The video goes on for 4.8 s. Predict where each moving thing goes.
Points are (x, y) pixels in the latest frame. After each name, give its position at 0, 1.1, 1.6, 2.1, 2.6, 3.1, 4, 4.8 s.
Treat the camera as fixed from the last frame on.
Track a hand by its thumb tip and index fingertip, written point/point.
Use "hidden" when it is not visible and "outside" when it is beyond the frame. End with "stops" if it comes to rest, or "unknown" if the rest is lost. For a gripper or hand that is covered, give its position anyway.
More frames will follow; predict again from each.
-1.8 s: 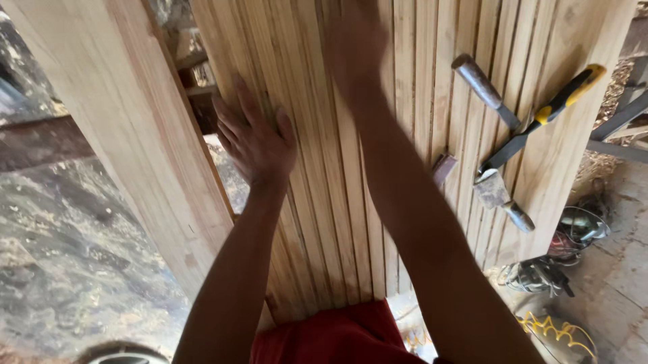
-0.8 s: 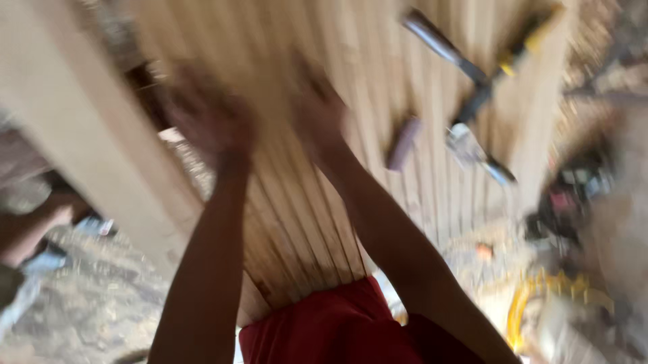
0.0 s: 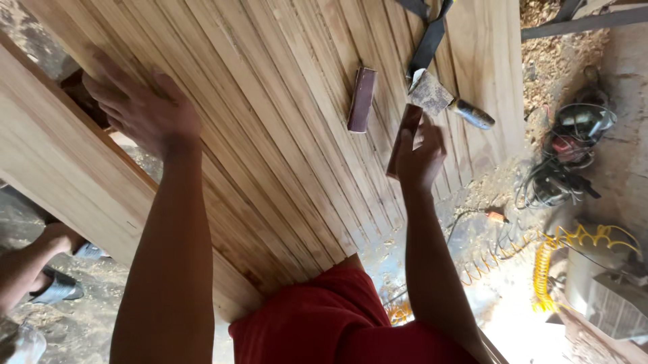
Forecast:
sanding block wrapped in maroon sandpaper: (405, 140) (430, 159) (430, 159) (430, 159) (440, 128) (419, 175) (364, 209) (359, 193)
sanding block wrapped in maroon sandpaper: (361, 100) (390, 218) (395, 245) (392, 240) (424, 181) stops
left hand: (151, 73)/(95, 57) (174, 79)/(101, 83) (166, 68)/(110, 79) (168, 68)/(95, 83) (163, 71)/(101, 83) (160, 70)/(101, 73) (152, 66)/(103, 70) (155, 72)/(97, 72)
right hand: (405, 129)/(419, 113) (373, 197)/(379, 186) (375, 199)/(379, 190) (372, 202)/(374, 191) (422, 132)/(429, 120) (399, 180)/(417, 173) (367, 209)/(365, 196) (359, 195)/(359, 183)

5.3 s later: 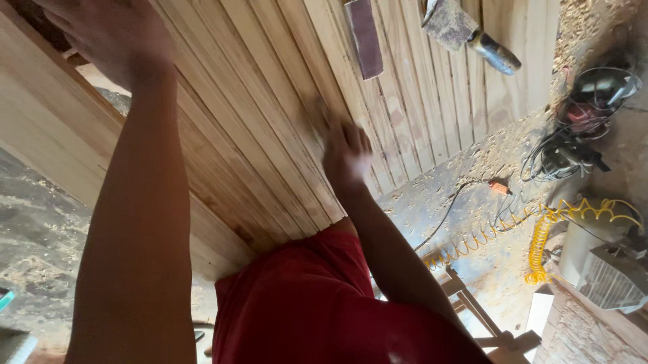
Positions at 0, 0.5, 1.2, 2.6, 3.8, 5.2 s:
sanding block wrapped in maroon sandpaper: (325, 115) (328, 104) (332, 124) (367, 152) (351, 163) (394, 223)
left hand: outside outside outside (226, 86)/(172, 50) (264, 125)/(217, 89) (378, 210)/(373, 210)
right hand: (336, 130)/(336, 114) (334, 116)/(332, 95) (340, 142)/(339, 124) (366, 146)/(368, 129) (341, 168)/(340, 151) (396, 217)/(388, 210)

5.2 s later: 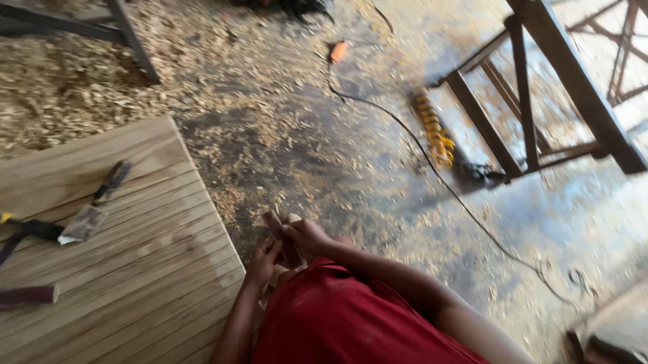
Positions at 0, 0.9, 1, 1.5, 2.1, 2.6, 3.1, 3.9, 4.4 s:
sanding block wrapped in maroon sandpaper: (280, 238) (231, 146) (227, 127) (242, 30) outside outside outside outside outside
left hand: (279, 240)/(286, 240) (239, 153)/(248, 154) (233, 134)/(242, 135) (237, 20)/(241, 28) outside outside outside outside outside
right hand: (284, 227)/(284, 228) (238, 141)/(238, 145) (232, 123)/(234, 129) outside outside outside outside outside outside

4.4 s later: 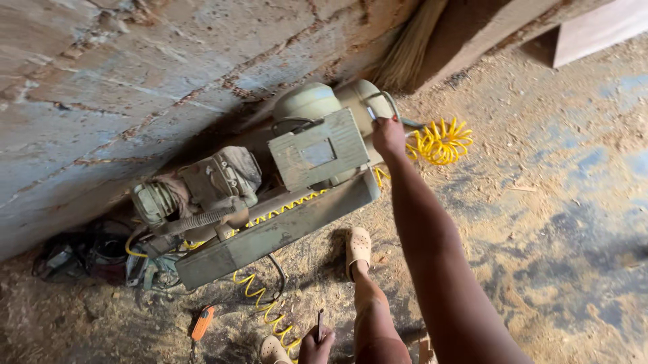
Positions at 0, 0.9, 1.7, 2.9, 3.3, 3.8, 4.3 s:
sanding block wrapped in maroon sandpaper: (321, 327) outside outside outside outside outside hidden
red air blow gun: (379, 121) outside outside outside outside outside outside
yellow coiled air hose: (430, 145) outside outside outside outside outside outside
left hand: (335, 331)/(333, 332) outside outside outside outside outside outside
right hand: (374, 128)/(375, 123) outside outside outside outside outside outside

